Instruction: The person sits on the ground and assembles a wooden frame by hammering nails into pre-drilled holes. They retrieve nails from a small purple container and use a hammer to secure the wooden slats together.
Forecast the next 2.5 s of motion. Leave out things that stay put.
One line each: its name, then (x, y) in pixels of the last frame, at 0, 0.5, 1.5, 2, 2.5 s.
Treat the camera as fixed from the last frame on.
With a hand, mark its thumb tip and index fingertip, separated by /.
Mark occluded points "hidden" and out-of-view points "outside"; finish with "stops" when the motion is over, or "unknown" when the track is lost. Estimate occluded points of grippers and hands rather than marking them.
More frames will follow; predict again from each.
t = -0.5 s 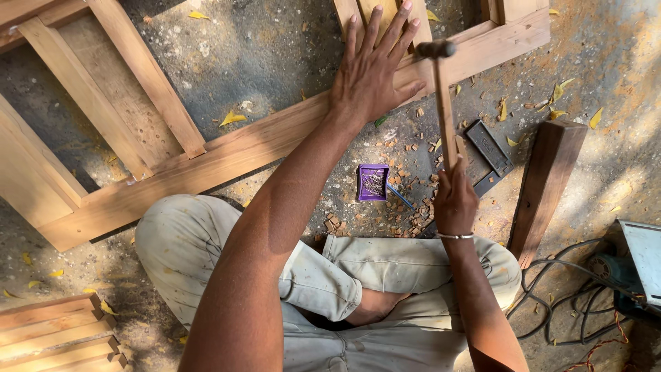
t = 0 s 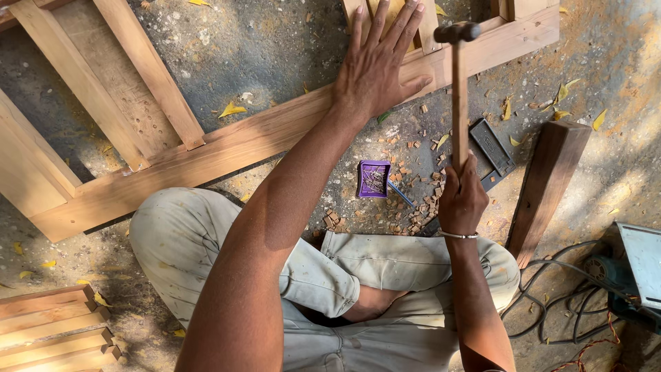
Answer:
wooden-handled hammer: (460, 98) (485, 100) (466, 101) (458, 107) (629, 168)
right hand: (451, 169)/(472, 153) (450, 171)/(472, 157) (447, 172)/(471, 156) (445, 173)/(466, 158) (509, 179)/(523, 184)

